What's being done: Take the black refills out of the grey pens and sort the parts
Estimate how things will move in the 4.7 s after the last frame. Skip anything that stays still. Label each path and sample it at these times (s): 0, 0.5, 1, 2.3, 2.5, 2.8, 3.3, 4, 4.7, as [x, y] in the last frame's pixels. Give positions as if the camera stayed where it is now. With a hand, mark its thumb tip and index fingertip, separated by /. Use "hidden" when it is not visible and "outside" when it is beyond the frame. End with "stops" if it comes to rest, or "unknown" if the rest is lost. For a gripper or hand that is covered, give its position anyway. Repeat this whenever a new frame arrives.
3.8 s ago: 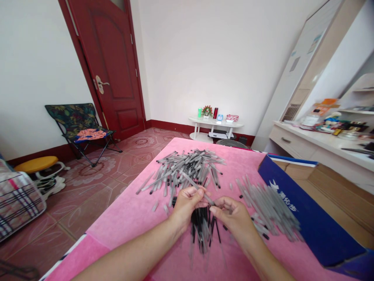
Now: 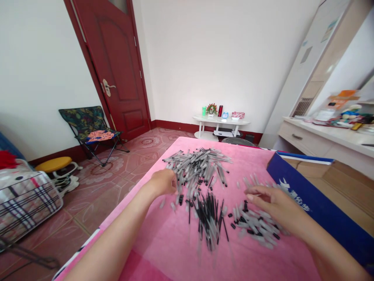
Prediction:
grey pen: hidden [180, 183] [214, 187] [220, 196] [228, 215] [215, 183] [206, 184] stops
left hand: [176, 192]/[174, 190] [180, 190]/[174, 193] [221, 195]/[219, 200] [223, 198]/[226, 208] [229, 210]/[231, 224] [223, 197]/[222, 182] [213, 189]/[217, 187] stops
right hand: [248, 196]/[244, 196] [239, 199]/[238, 201] [220, 201]/[217, 210] [241, 186]/[234, 189] [243, 187]/[240, 189] [238, 190]/[235, 194] [228, 195]/[223, 206] [222, 203]/[226, 207] [226, 196]/[224, 209]

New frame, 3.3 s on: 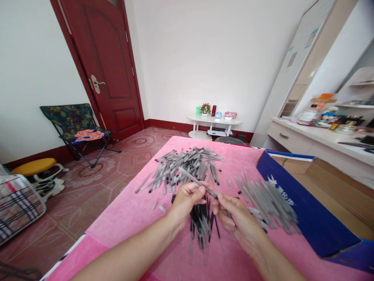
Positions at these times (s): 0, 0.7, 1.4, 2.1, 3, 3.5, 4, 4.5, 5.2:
grey pen: [198, 183] [197, 183] [196, 183] [196, 182] [191, 178] [197, 181] [183, 173] [187, 174] [189, 178]
pen refill: hidden hidden hidden hidden [208, 196] [210, 202] [224, 197] hidden hidden
left hand: [205, 188]/[208, 186] [205, 189]/[208, 188] [205, 188]/[208, 188] [205, 189]/[208, 189] [201, 184]/[203, 186] [205, 188]/[205, 193] [189, 176]/[191, 181] [193, 179]/[194, 184] [195, 181]/[196, 187]
right hand: [219, 193]/[214, 204] [213, 201]/[216, 205] [217, 195]/[215, 208] [213, 198]/[215, 207] [213, 201]/[215, 206] [213, 202]/[213, 206] [239, 218]/[245, 227] unknown

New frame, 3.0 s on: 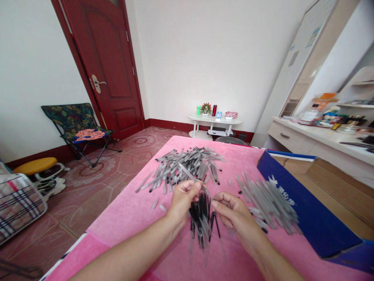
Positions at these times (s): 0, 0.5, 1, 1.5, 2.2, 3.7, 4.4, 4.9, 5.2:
grey pen: [192, 177] [198, 181] [183, 172] [187, 174] [190, 177] [202, 185] [217, 196] [273, 188] [271, 198]
pen refill: [208, 196] [210, 201] [224, 196] hidden hidden hidden hidden hidden hidden
left hand: [201, 184]/[204, 185] [205, 187]/[205, 192] [190, 176]/[191, 180] [193, 179]/[194, 183] [196, 180]/[196, 186] [208, 191]/[206, 198] [222, 213]/[220, 213] [218, 205]/[218, 213] [205, 188]/[206, 192]
right hand: [213, 201]/[216, 205] [213, 202]/[213, 206] [239, 218]/[245, 227] unknown

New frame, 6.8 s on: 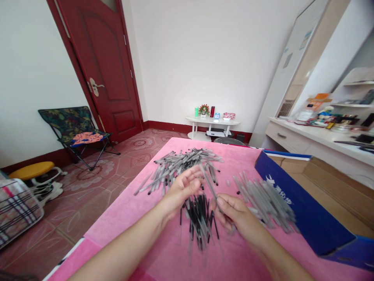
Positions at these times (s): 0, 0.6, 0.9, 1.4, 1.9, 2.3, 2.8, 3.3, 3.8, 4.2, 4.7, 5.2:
grey pen: [209, 184] [202, 187] [199, 188] [192, 183] [194, 184] [207, 197] [218, 200] [197, 193] [196, 189] stops
left hand: [200, 182]/[203, 169] [211, 198]/[215, 201] [207, 192]/[208, 192] [197, 183]/[198, 184] [197, 184]/[199, 185] [210, 197]/[213, 201] [211, 196]/[223, 211] [210, 197]/[215, 194] [205, 193]/[209, 196] stops
right hand: [217, 197]/[214, 211] [210, 204]/[210, 217] [213, 210]/[211, 211] [234, 193]/[231, 190] [235, 193]/[235, 199] [234, 189]/[231, 189] [235, 187]/[233, 186] [220, 194]/[216, 208] [211, 206]/[217, 211] [212, 203]/[217, 209] [213, 201]/[214, 208] [212, 203]/[217, 211]

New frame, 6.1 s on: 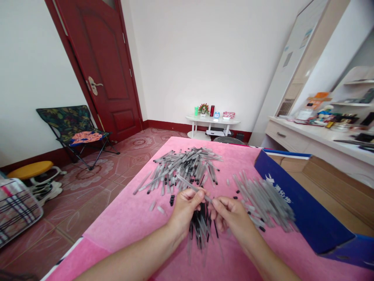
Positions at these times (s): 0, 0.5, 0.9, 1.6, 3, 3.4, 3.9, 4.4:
grey pen: [194, 188] [189, 183] [192, 182] [181, 171] [266, 199] hidden hidden hidden
black refill: hidden [225, 206] [212, 208] hidden hidden hidden hidden hidden
pile of black refills: [200, 222] [200, 222] [200, 222] [200, 222] [197, 219] [198, 225] [197, 224] [191, 215]
left hand: [203, 192]/[207, 193] [198, 186]/[202, 189] [199, 187]/[203, 192] [187, 173]/[191, 177] [199, 224]/[197, 221] [216, 224]/[214, 213] [216, 225]/[210, 221] [195, 192]/[194, 192]
right hand: [212, 201]/[213, 209] [226, 201]/[225, 203] [213, 212]/[221, 221] [223, 206]/[228, 215] [258, 194]/[261, 189] [237, 195]/[236, 193] [222, 210]/[214, 207] [226, 201]/[221, 201]

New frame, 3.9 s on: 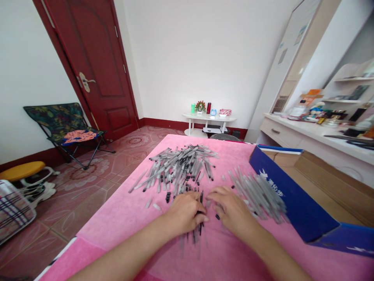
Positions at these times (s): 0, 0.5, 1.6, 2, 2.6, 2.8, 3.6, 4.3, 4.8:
grey pen barrel: hidden [189, 185] [204, 187] [216, 201] [259, 189] hidden hidden hidden hidden
pile of black refills: [193, 219] [186, 210] stops
translucent pen cap: hidden hidden [156, 207] [156, 207] [156, 207] [156, 207] [156, 207] [156, 208] [156, 226]
left hand: [211, 219]/[205, 216] [191, 189]/[190, 189] [202, 190]/[202, 200] [213, 208]/[212, 218] [168, 174]/[167, 174] [168, 182]/[164, 180] [172, 189]/[174, 189] [155, 209]/[156, 206] [151, 186]/[153, 183]
right hand: [217, 205]/[209, 202] [221, 196]/[217, 197] [213, 191]/[207, 189] [217, 186]/[212, 183] [256, 184]/[260, 178] [251, 183]/[253, 178] [227, 189]/[224, 187] [197, 217]/[188, 218] [197, 217]/[189, 219]

